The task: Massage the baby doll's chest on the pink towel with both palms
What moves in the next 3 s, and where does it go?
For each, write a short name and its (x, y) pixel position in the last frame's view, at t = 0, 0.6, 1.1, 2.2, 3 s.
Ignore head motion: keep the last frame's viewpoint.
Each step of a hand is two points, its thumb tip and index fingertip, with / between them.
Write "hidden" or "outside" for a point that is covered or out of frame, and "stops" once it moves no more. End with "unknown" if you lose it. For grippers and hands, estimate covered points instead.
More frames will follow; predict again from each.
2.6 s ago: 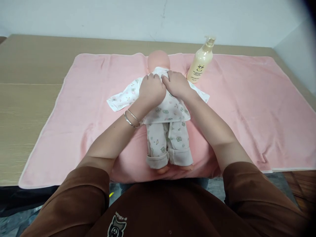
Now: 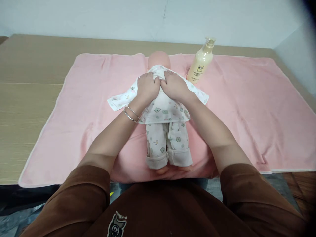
right hand: (162, 79)/(163, 78) (164, 78)/(165, 85) (164, 85)/(164, 89) (166, 77)/(165, 75) (160, 80)/(155, 71)

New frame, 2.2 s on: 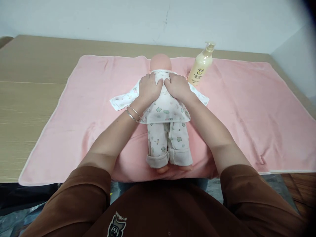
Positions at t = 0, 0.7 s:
left hand: (163, 78)/(158, 75) (155, 79)/(152, 70)
right hand: (167, 79)/(166, 77) (162, 82)/(157, 73)

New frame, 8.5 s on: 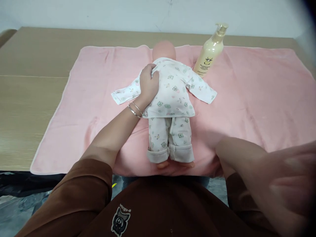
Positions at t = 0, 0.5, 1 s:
left hand: (158, 72)/(158, 68) (157, 74)/(158, 68) (172, 43)/(181, 43)

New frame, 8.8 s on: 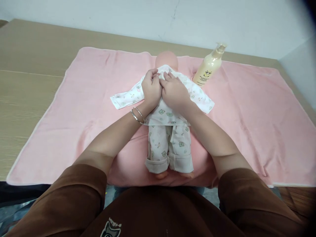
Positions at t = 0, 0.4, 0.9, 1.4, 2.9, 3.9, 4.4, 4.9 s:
left hand: (155, 76)/(159, 72) (155, 78)/(160, 73) (165, 79)/(164, 77) (168, 79)/(166, 83) (166, 79)/(162, 79) (162, 77)/(159, 80) (164, 79)/(160, 79) (167, 78)/(166, 79)
right hand: (163, 86)/(159, 79) (164, 89)/(165, 77) (169, 78)/(175, 77) (174, 74)/(176, 74) (171, 77)/(174, 81) (168, 80)/(172, 81) (168, 77)/(173, 80) (170, 75)/(172, 81)

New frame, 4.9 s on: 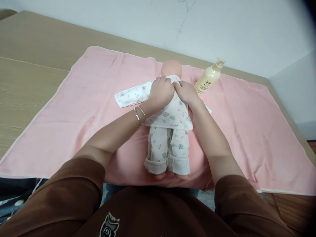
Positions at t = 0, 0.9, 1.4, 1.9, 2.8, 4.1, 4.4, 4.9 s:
left hand: (171, 84)/(169, 84) (167, 82)/(165, 87) (169, 82)/(165, 84) (165, 82)/(164, 88) (169, 86)/(164, 83) (165, 82)/(162, 83) (169, 87)/(166, 83) (169, 87)/(166, 82)
right hand: (174, 81)/(174, 87) (172, 87)/(170, 87) (173, 82)/(173, 87) (171, 85)/(176, 87) (173, 82)/(175, 87) (171, 88)/(171, 88) (173, 82)/(175, 81) (173, 82)/(170, 79)

